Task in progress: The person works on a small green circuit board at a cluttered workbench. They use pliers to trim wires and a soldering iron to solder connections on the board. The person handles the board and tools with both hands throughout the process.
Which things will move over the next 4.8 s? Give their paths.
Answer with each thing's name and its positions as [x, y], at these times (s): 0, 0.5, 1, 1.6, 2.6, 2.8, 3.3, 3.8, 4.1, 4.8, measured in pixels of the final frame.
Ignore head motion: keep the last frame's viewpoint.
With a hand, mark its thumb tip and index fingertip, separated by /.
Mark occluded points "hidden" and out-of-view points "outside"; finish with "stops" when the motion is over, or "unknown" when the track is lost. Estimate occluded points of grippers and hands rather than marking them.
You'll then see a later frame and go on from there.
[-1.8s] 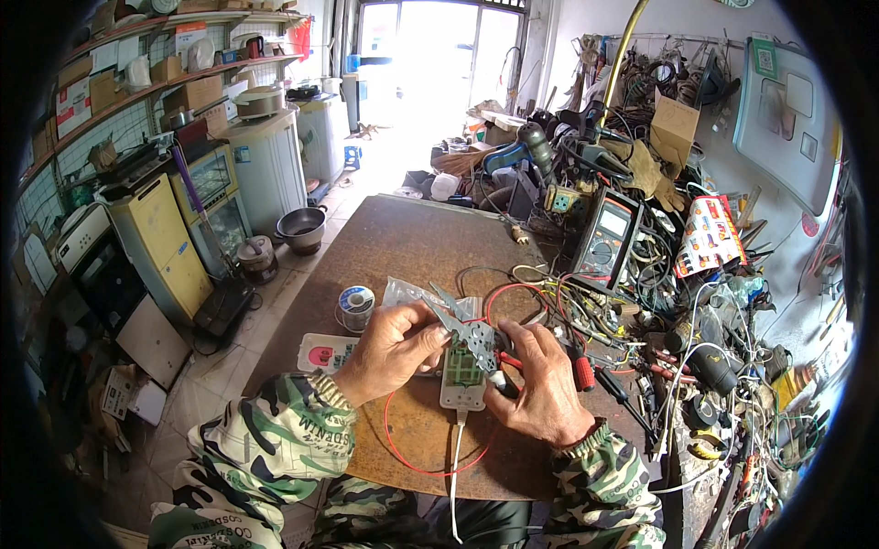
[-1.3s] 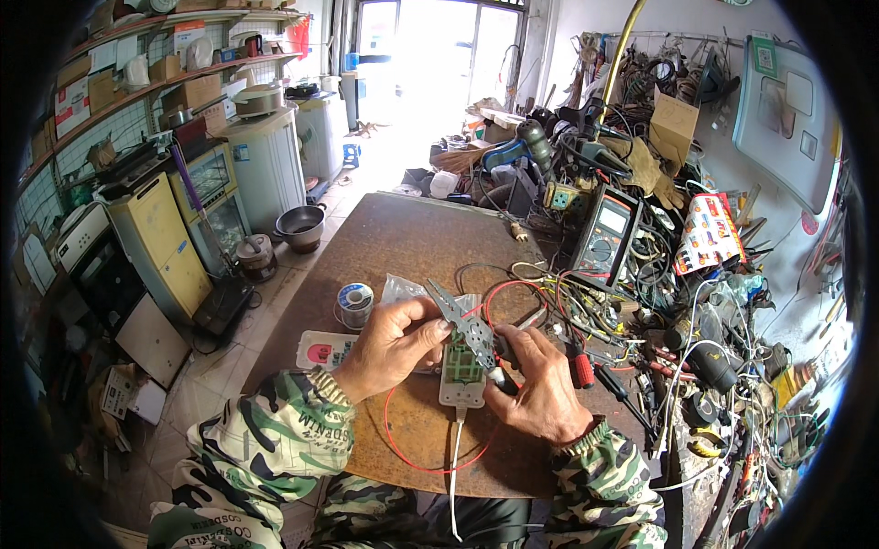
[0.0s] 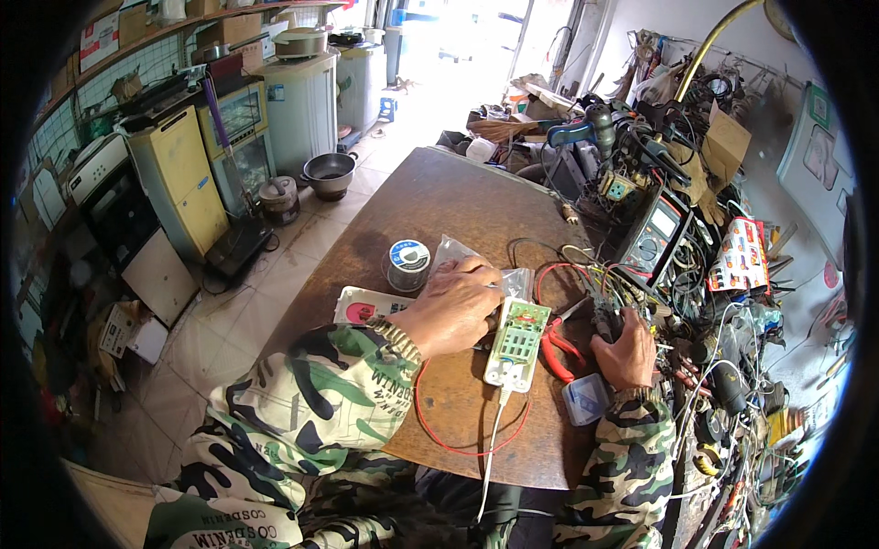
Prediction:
short red wire piece: hidden hidden hidden hidden hidden hidden hidden [544, 287] [562, 312] [571, 334]
left hand: [480, 320]/[493, 300] [492, 326]/[496, 316] [511, 305]/[515, 296] [498, 279]/[503, 269] [499, 311]/[506, 306] [503, 328]/[510, 322] [503, 337]/[496, 330] [528, 285]/[534, 281] [548, 318]/[553, 313] [558, 347]/[558, 343]
right hand: [601, 337]/[624, 313] [596, 339]/[619, 319] [596, 339]/[619, 316] [594, 338]/[617, 317] [592, 336]/[620, 318] [601, 337]/[624, 320] [604, 325]/[633, 305] [607, 334]/[639, 290] [584, 346]/[603, 315] [580, 346]/[596, 319]

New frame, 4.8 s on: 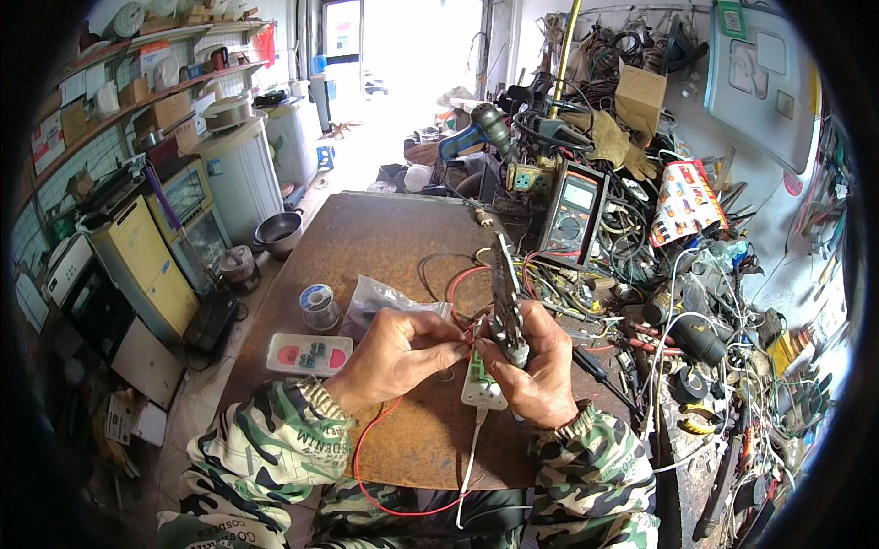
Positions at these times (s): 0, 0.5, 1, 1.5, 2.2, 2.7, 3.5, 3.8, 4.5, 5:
metal wire stripper pliers: [507, 313] [503, 321] [487, 338] [485, 341] [477, 314] [477, 319] stops
short red wire piece: [471, 335] [471, 339] [469, 341] [452, 320] [428, 289] [429, 293] [422, 292] stops
left hand: [461, 350]/[464, 346] [468, 354]/[470, 346] [464, 358]/[471, 343] [462, 355]/[469, 343] [408, 294]/[420, 284] [417, 303]/[426, 297] stops
right hand: [482, 344]/[490, 315] [482, 349]/[490, 319] [482, 364]/[485, 319] [476, 358]/[483, 323] [496, 353]/[517, 291] [499, 357]/[511, 298] [498, 357]/[509, 300] [498, 356]/[510, 301] [500, 355]/[510, 305] [501, 356]/[511, 308]

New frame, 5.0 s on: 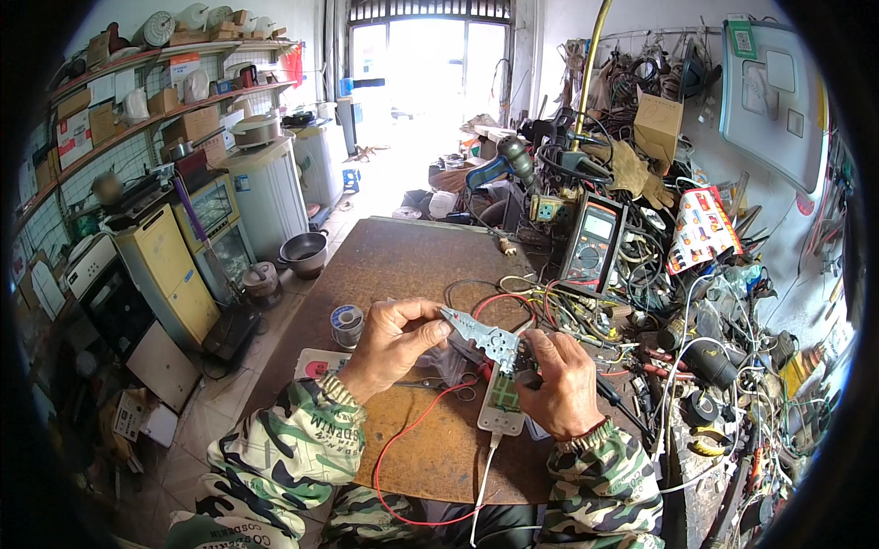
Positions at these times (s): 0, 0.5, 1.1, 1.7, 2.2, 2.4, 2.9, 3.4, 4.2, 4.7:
metal wire stripper pliers: [500, 346] [548, 319] [524, 327] [510, 333] [528, 324] [529, 322] [536, 318] [541, 318] [525, 332] [502, 347]
long red wire: [376, 478] [376, 478] [376, 478] [376, 478] [376, 478] [376, 478] [376, 478] [376, 478] [429, 450] [447, 443]
short red wire piece: [448, 317] [459, 323] [457, 321] [463, 324] [443, 297] [440, 296] [444, 298] [447, 339] hidden hidden
left hand: [446, 326]/[452, 326] [451, 326]/[456, 324] [443, 318]/[453, 316] [454, 328]/[455, 325] [429, 302]/[442, 295] [426, 300]/[441, 294] [431, 304]/[440, 303] [440, 342]/[439, 333] [443, 323]/[449, 324] [459, 343]/[468, 333]
right hand: [520, 378]/[532, 333] [545, 355]/[560, 322] [539, 361]/[558, 308] [543, 359]/[553, 309] [540, 360]/[565, 310] [538, 360]/[565, 310] [542, 355]/[568, 309] [548, 357]/[570, 312] [536, 366]/[555, 311] [523, 380]/[533, 325]

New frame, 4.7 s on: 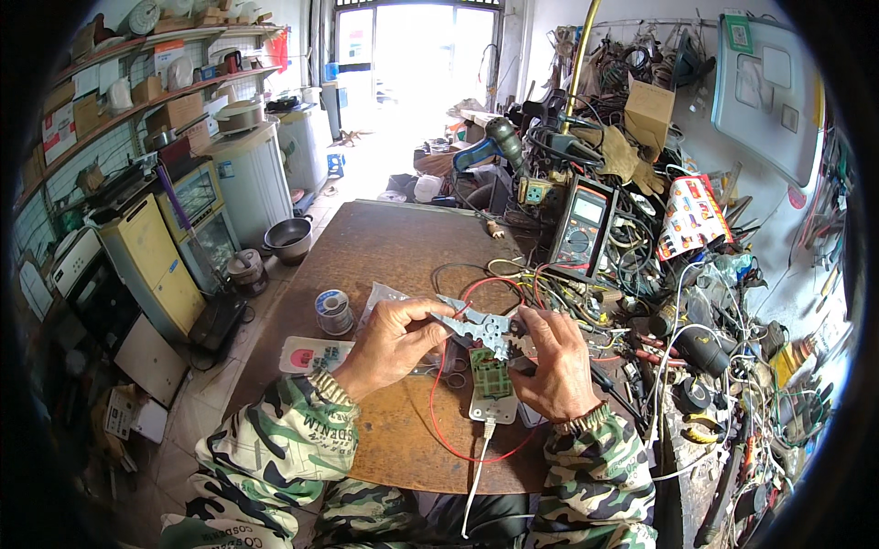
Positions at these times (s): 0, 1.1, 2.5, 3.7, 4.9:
long red wire: [439, 434] [431, 429] [409, 442] stops
right hand: [515, 366]/[524, 309] [517, 363]/[525, 312] [522, 359]/[529, 312] [523, 358]/[528, 316] [508, 369]/[511, 326]

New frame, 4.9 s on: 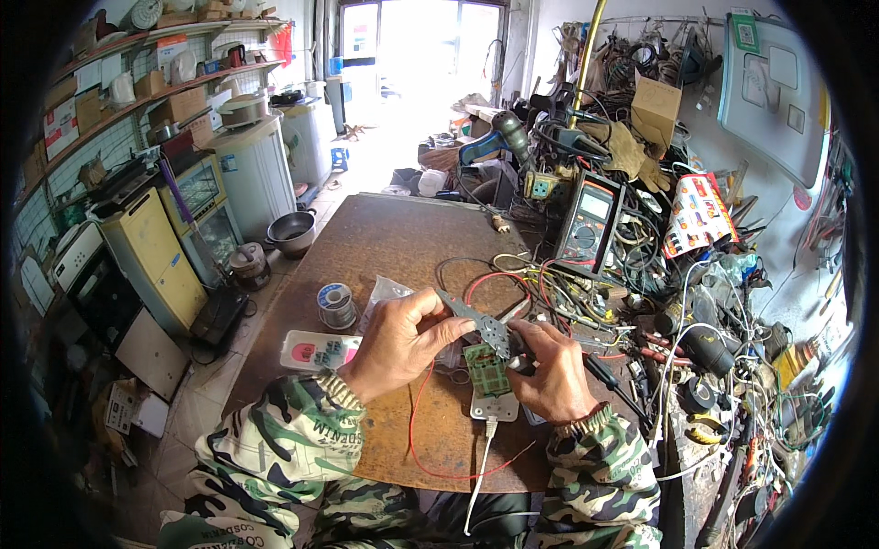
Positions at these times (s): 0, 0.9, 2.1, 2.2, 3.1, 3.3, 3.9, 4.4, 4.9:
metal wire stripper pliers: [493, 334] [506, 323] [523, 316] [544, 302] [547, 308] [547, 309] [546, 314] [534, 321] [547, 309]
long red wire: [411, 445] [453, 431] [430, 421] [405, 440] [400, 456] [398, 455] [402, 450] [389, 458] [380, 455]
left hand: [467, 326]/[452, 322] [438, 300]/[449, 288] [439, 299]/[443, 295] [448, 315]/[452, 312] [465, 358]/[465, 355] [465, 357]/[464, 354] [479, 360]/[476, 353] [480, 363]/[477, 360] [467, 356]/[463, 355]
right hand: [513, 366]/[516, 321] [524, 359]/[534, 307] [527, 353]/[538, 305] [529, 340]/[536, 313] [533, 353]/[528, 331] [534, 352]/[527, 329] [514, 359]/[523, 331] [509, 362]/[518, 330] [524, 347]/[535, 320]

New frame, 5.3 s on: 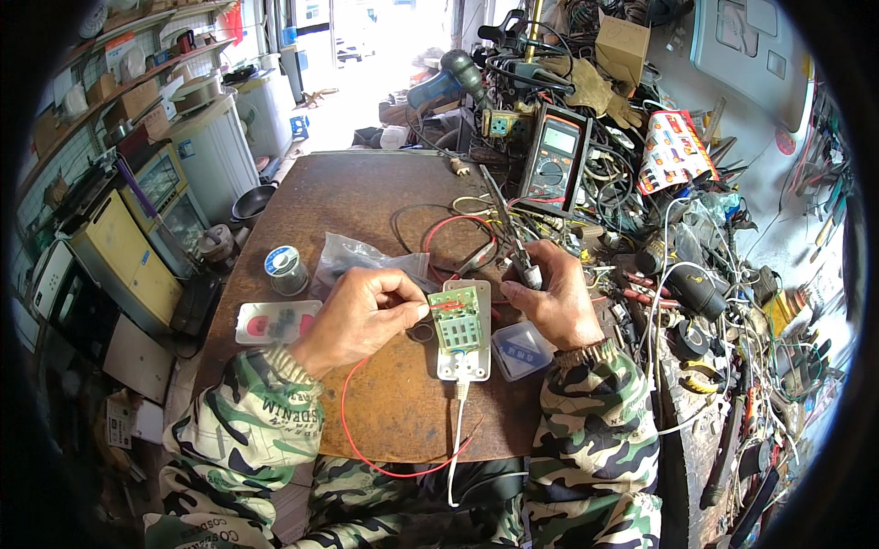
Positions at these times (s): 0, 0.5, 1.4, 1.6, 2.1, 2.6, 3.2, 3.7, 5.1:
metal wire stripper pliers: [516, 247] [517, 248] [525, 245] [524, 244] [521, 246] [494, 264] [472, 276] [470, 277] [465, 278]
long red wire: [345, 428] [345, 428] [353, 427] [353, 427] [353, 429] [376, 387] stops
left hand: [423, 312]/[422, 309] [423, 310]/[423, 308] [429, 305]/[429, 303] [429, 306]/[431, 303] [427, 300]/[426, 301] [393, 248]/[402, 253] [409, 262]/[416, 268] [409, 265]/[416, 273] [416, 270]/[427, 272]
right hand: [504, 289]/[509, 258] [505, 289]/[509, 258] [512, 284]/[514, 257] [512, 284]/[515, 257] [511, 282]/[516, 256] [507, 299]/[512, 250] [495, 313]/[494, 257] [492, 314]/[492, 259] [489, 315]/[488, 253]

